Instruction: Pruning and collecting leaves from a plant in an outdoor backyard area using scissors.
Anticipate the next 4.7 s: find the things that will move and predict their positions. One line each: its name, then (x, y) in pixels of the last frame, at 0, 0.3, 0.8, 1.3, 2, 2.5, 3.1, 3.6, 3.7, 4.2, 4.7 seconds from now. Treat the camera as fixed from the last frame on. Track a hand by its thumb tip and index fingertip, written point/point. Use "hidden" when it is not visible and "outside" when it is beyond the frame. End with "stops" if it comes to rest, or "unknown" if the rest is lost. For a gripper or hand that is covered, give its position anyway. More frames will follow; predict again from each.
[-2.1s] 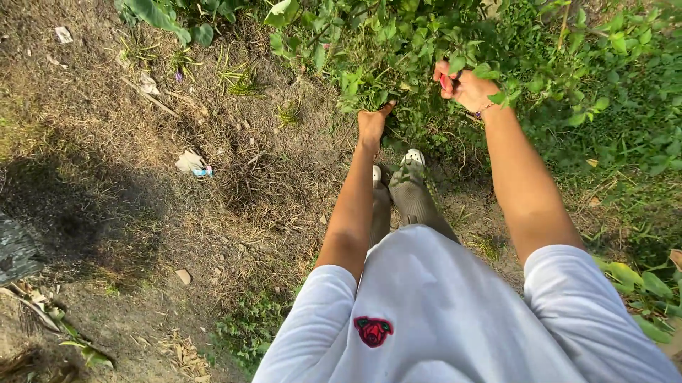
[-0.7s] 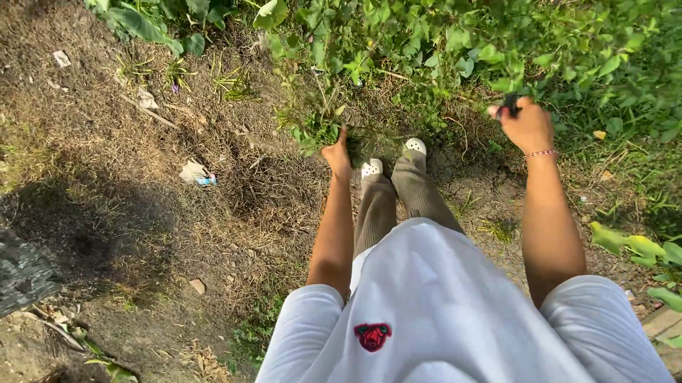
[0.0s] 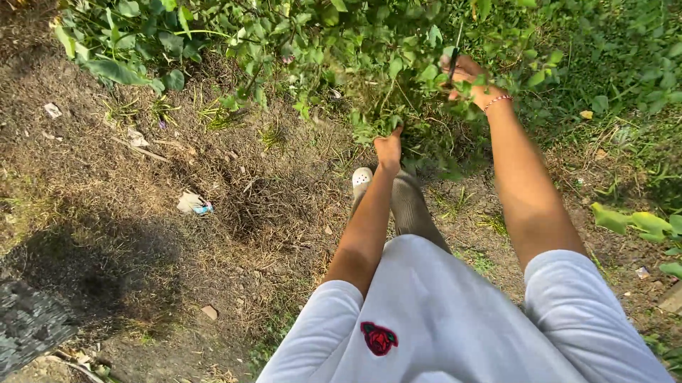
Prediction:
black and red scissors: (454, 57) (422, 78) (417, 52) (417, 43) (423, 64) (497, 27) (456, 72) (424, 46) (418, 45) (427, 55) (435, 65)
bunch of leafy green stems: (392, 115) (403, 105) (402, 112) (391, 98) (395, 120) (383, 147) (431, 112) (408, 108) (405, 108) (396, 130) (351, 166)
left hand: (401, 124)/(398, 119) (420, 100)/(419, 96) (415, 114)/(414, 111) (398, 100)/(389, 105) (403, 123)/(401, 124) (393, 147)/(399, 163) (436, 92)/(446, 88) (415, 97)/(420, 99) (413, 99)/(417, 103) (406, 126)/(408, 128) (359, 155)/(367, 164)
right hand: (453, 70)/(449, 61) (413, 78)/(418, 81) (409, 56)/(435, 56) (406, 48)/(415, 57) (429, 75)/(431, 71) (500, 28)/(513, 2) (455, 82)/(456, 75) (427, 54)/(432, 46) (418, 45)/(423, 43) (452, 67)/(443, 47) (435, 53)/(439, 58)

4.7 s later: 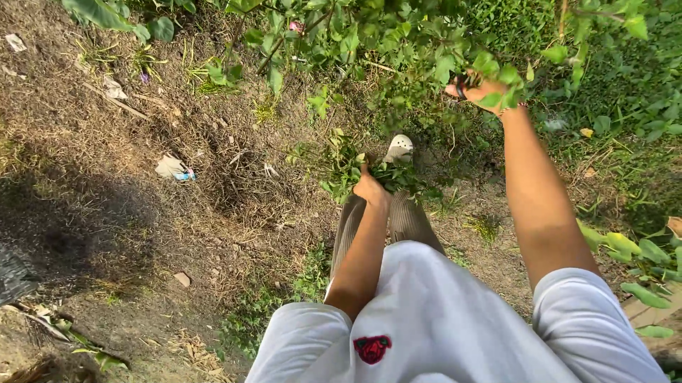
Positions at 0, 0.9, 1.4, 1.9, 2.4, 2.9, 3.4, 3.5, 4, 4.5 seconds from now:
black and red scissors: (460, 81) (486, 120) hidden hidden hidden (406, 125) (409, 115) (402, 95) hidden hidden
bunch of leafy green stems: (354, 170) (386, 104) (385, 110) (379, 108) (390, 114) (320, 155) (257, 185) (266, 173) (290, 90) (303, 34)
left hand: (364, 161)/(371, 171) (393, 93)/(386, 88) (398, 98)/(393, 93) (392, 98)/(391, 97) (407, 104)/(405, 101) (333, 149)/(328, 145) (264, 174)/(267, 177) (276, 165)/(282, 171) (303, 94)/(304, 98) (332, 55)/(332, 50)
right hand: (463, 69)/(465, 74) (482, 144)/(498, 131) (421, 90)/(428, 74) (439, 68)/(426, 70) (448, 78)/(441, 66) (392, 145)/(420, 133) (392, 131)/(412, 124) (384, 107)/(407, 106) (343, 52)/(373, 53) (358, 37)/(390, 30)

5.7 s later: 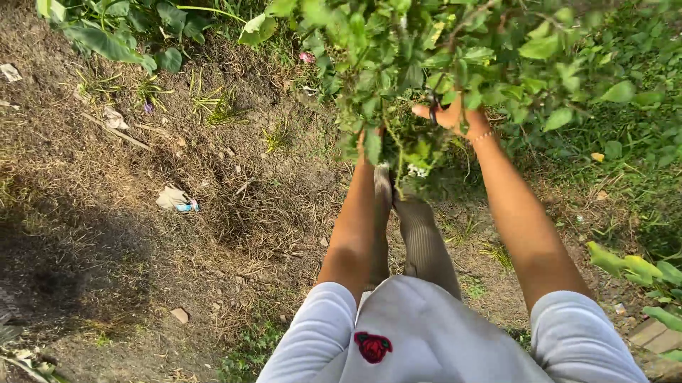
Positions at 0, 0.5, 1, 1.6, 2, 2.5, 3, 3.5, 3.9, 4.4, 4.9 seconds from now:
black and red scissors: (434, 106) hidden hidden (446, 88) (471, 127) (529, 220) (592, 240) outside outside outside hidden
bunch of leafy green stems: (386, 126) (407, 137) (426, 135) (407, 127) (296, 150) (283, 217) (300, 219) (345, 170) (434, 172) outside outside
left hand: (390, 116)/(376, 108) (409, 111)/(391, 115) (417, 105)/(418, 116) (392, 123)/(393, 124) (312, 153)/(311, 164) (305, 218)/(297, 220) (331, 240)/(309, 233) (371, 208)/(369, 182) (432, 211)/(420, 216) outside outside
right hand: (420, 112)/(454, 79) (493, 89)/(509, 80) (465, 74)/(451, 67) (425, 97)/(450, 85) (443, 145)/(459, 138) (508, 240)/(550, 212) (574, 260)/(596, 242) (653, 256)/(679, 244) outside outside outside

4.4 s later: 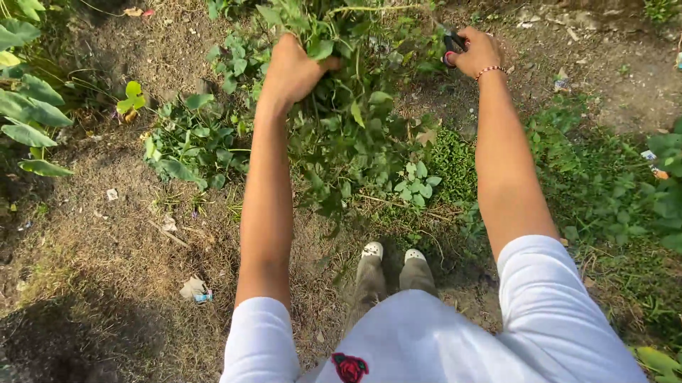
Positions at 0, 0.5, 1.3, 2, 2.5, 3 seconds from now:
black and red scissors: (450, 40) hidden hidden hidden (465, 160) (323, 274)
bunch of leafy green stems: (339, 64) (441, 48) (438, 69) (430, 72) (210, 187) outside
left hand: (335, 63)/(322, 61) (446, 61)/(430, 32) (442, 94)/(419, 82) (427, 84)/(413, 83) (244, 200)/(222, 200) outside
right hand: (448, 57)/(462, 34) (442, 80)/(451, 73) (445, 109)/(444, 112) (447, 128)/(443, 104) (450, 178)/(459, 173) (321, 290)/(325, 276)

